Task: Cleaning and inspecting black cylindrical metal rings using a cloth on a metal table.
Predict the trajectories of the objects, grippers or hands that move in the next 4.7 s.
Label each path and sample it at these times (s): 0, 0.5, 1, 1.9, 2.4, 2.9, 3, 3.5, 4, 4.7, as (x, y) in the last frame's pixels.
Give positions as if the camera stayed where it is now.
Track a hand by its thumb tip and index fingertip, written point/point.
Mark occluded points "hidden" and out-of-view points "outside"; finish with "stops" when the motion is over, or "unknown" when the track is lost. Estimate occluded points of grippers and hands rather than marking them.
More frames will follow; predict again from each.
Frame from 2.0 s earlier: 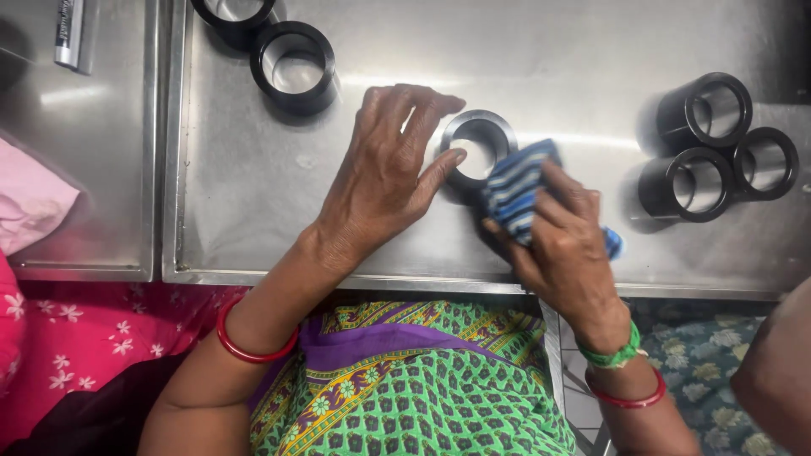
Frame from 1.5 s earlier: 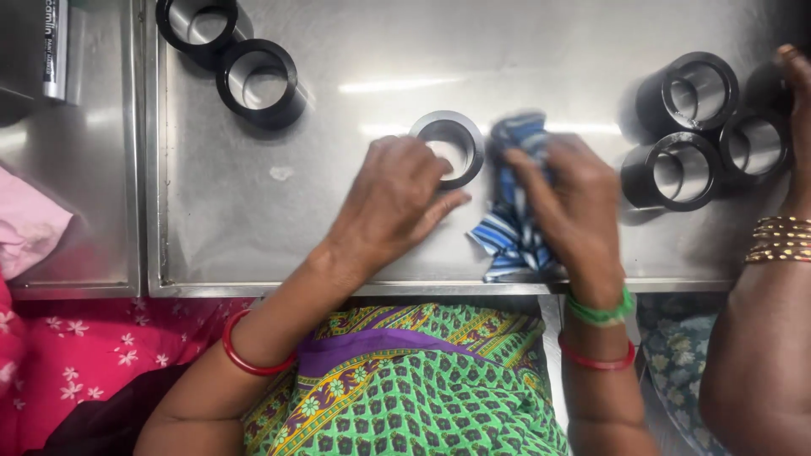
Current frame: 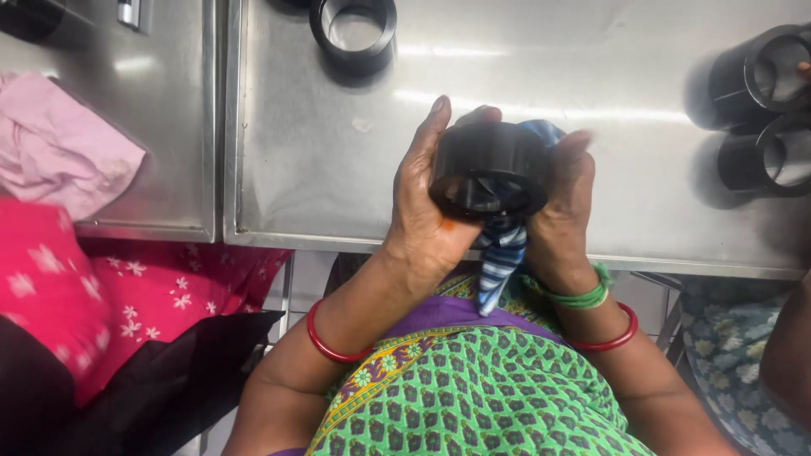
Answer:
blue striped cloth: (509, 234) (630, 196) (731, 263) (728, 275) (718, 263) (721, 230) (756, 218) (656, 107) (563, 89) (616, 191)
black metal ring: (489, 171) (452, 97) (346, 61) hidden hidden (329, 66) (329, 66) (329, 66) (329, 66) hidden
black metal ring: (767, 73) (767, 73) (767, 73) (792, 93) (799, 98) (602, 118) (563, 120) (512, 143) (500, 164) (500, 164)
black metal ring: hidden hidden outside outside outside (690, 102) (654, 105) (598, 104) stops
black metal ring: hidden hidden hidden hidden outside (730, 160) (700, 164) (650, 163) stops
black metal ring: (770, 157) (770, 157) (770, 157) outside outside (663, 194) (628, 189) (573, 198) stops
left hand: (436, 105)/(488, 115) (494, 133)/(461, 97) (366, 3)/outside (763, 174)/outside (734, 195)/(785, 162) (653, 181)/(681, 160) (626, 171)/(647, 166) (477, 136)/(499, 125) (441, 80)/(448, 74) (441, 98)/(448, 86)
right hand: (584, 142)/(505, 151) (711, 136)/(680, 157) outside (744, 283)/(788, 259) (753, 249)/(751, 239) (788, 199)/(777, 198) outside (626, 144)/(632, 118) (537, 127)/(559, 96) (635, 192)/(636, 197)

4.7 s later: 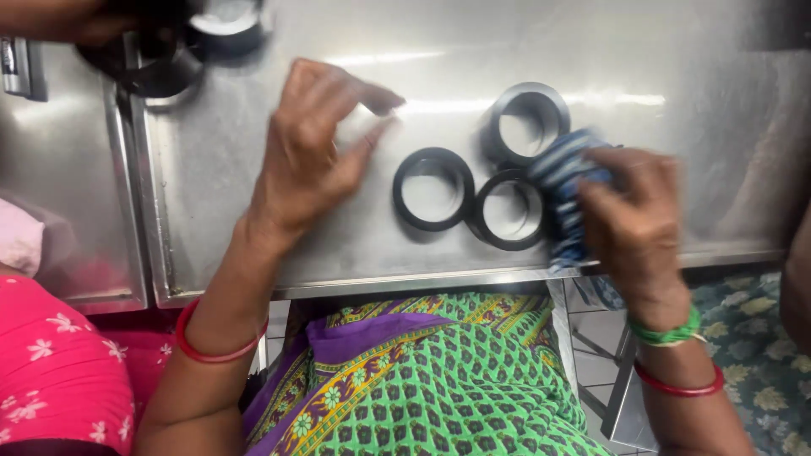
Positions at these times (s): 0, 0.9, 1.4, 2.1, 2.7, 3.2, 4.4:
blue striped cloth: (570, 184) (466, 187) (465, 244) (495, 219) (710, 191) (509, 178) (493, 238)
black metal ring: (432, 190) (426, 177) (449, 207) (452, 174) outside stops
black metal ring: (511, 209) (511, 209) (511, 209) (511, 209) (524, 174) (478, 189) (460, 180)
left hand: (381, 105)/(386, 93) (387, 116)/(415, 138) (418, 130)/(438, 133) (424, 131)/(450, 124) (499, 198)/(513, 154) (496, 138)/(512, 140) (394, 125)/(438, 133)
right hand: (588, 183)/(589, 189) (466, 113)/(451, 114) (459, 142)/(446, 187) (449, 196)/(486, 184) (801, 147)/(773, 136) (467, 227)/(504, 163) (534, 178)/(481, 181)

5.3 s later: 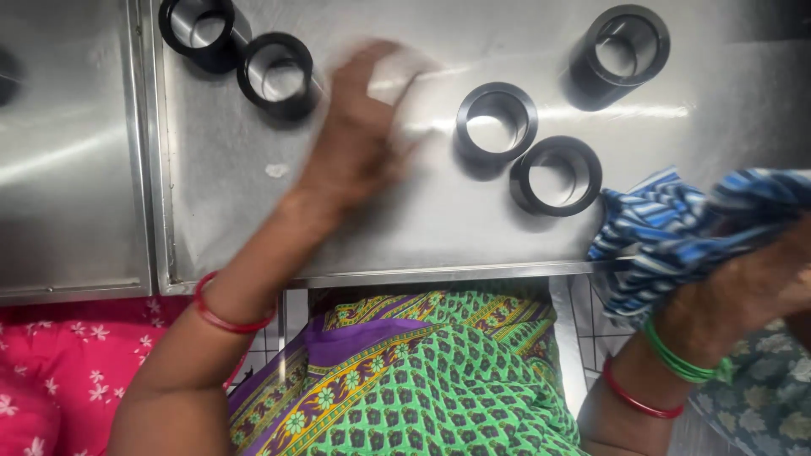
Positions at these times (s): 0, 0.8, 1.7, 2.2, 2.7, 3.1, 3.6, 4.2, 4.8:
blue striped cloth: (684, 234) (456, 220) (440, 283) (554, 205) (678, 239) (682, 238) (499, 181) (461, 250) (518, 208)
black metal ring: (495, 123) (376, 243) (395, 223) (375, 220) (260, 60) (306, 48) stops
black metal ring: (558, 176) (558, 176) (558, 176) (558, 176) (558, 176) (499, 175) (442, 247) (359, 307) (345, 259)
left hand: (426, 138)/(423, 70) (365, 186)/(402, 194) (353, 168)/(383, 183) (342, 146)/(417, 157) (342, 97)/(324, 53) (542, 216)/(524, 202) (445, 161)/(468, 198) (413, 173)/(434, 170) (403, 155)/(436, 150)
right hand: (791, 212)/(753, 210) (406, 179)/(410, 152) (496, 162)/(434, 198) (604, 185)/(581, 181) (802, 156)/(777, 112) (797, 236)/(781, 209) (504, 156)/(499, 144) (482, 177)/(445, 203) (510, 172)/(516, 177)

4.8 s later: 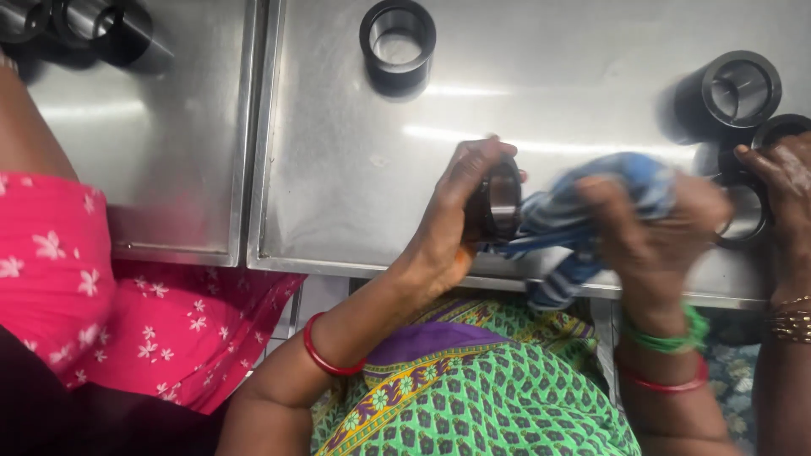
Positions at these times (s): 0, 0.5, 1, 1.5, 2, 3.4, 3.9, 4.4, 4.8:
blue striped cloth: (589, 209) outside outside (631, 173) (614, 264) outside outside (671, 258) (639, 261)
black metal ring: (497, 199) (510, 90) (508, 47) (508, 47) (508, 47) (508, 47) hidden hidden hidden
black metal ring: (731, 94) (731, 94) (787, 124) (763, 215) (775, 239) (514, 96) (531, 50) stops
black metal ring: (735, 210) (735, 210) (735, 210) (735, 210) (735, 210) (735, 210) (721, 202) (703, 253) (647, 255)
left hand: (485, 144)/(508, 147) (494, 120)/(495, 78) (678, 194)/(704, 157) (590, 166)/(616, 178) (599, 162)/(616, 175) (545, 149)/(557, 126) (714, 254)/(693, 239) (682, 174)/(666, 194) (644, 184)/(636, 186)
right hand: (590, 172)/(589, 180) outside outside (634, 177)/(653, 159) (700, 163)/(631, 211) outside outside (762, 202)/(686, 216) (732, 211)/(624, 220)

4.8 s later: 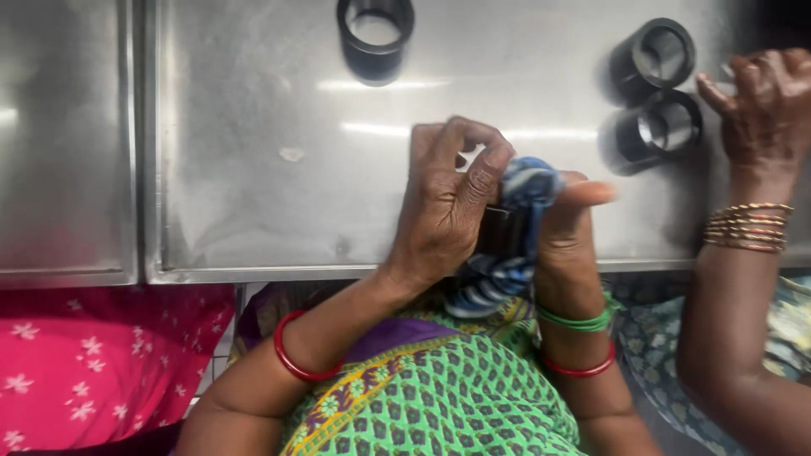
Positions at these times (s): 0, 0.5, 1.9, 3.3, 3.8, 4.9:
blue striped cloth: (517, 234) (500, 201) (620, 234) (498, 238) (500, 248) (591, 200)
black metal ring: (502, 231) (454, 186) outside hidden hidden hidden
black metal ring: (655, 58) (655, 58) (607, 56) (503, 190) (502, 172) (318, 205)
left hand: (501, 156)/(503, 158) (447, 141)/(452, 132) (581, 114)/(586, 82) (458, 112)/(495, 128) (464, 103)/(501, 129) (357, 174)/(425, 159)
right hand: (587, 175)/(503, 194) (477, 175)/(484, 174) (660, 204)/(652, 206) (564, 119)/(511, 142) (592, 146)/(514, 170) (657, 159)/(632, 157)

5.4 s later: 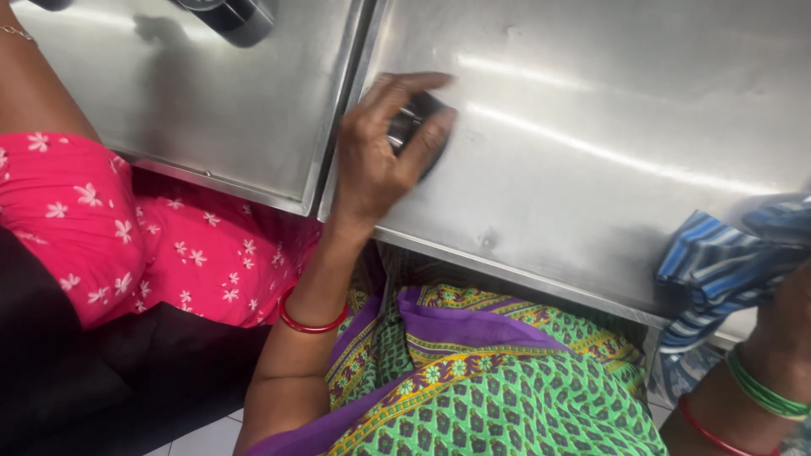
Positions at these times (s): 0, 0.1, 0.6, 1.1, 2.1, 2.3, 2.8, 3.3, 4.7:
blue striped cloth: (758, 266) (763, 265) (795, 258) outside (652, 252) (607, 240) (613, 255) (808, 295) (787, 317)
black metal ring: hidden hidden hidden (786, 203) (656, 235) (628, 214) (618, 179) (544, 122) (496, 44)
black metal ring: (418, 127) (373, 105) (383, 42) (383, 42) (383, 42) (383, 42) (383, 42) hidden hidden
black metal ring: outside outside outside outside outside outside outside outside (716, 230)
black metal ring: hidden hidden hidden outside outside outside outside outside (729, 144)
left hand: (449, 123)/(445, 90) (406, 99)/(386, 67) (427, 32)/outside (735, 234)/(744, 228) (607, 144)/(635, 190) (643, 146)/(626, 159) (551, 134)/(589, 144) (540, 157)/(549, 122) (690, 218)/(737, 179)

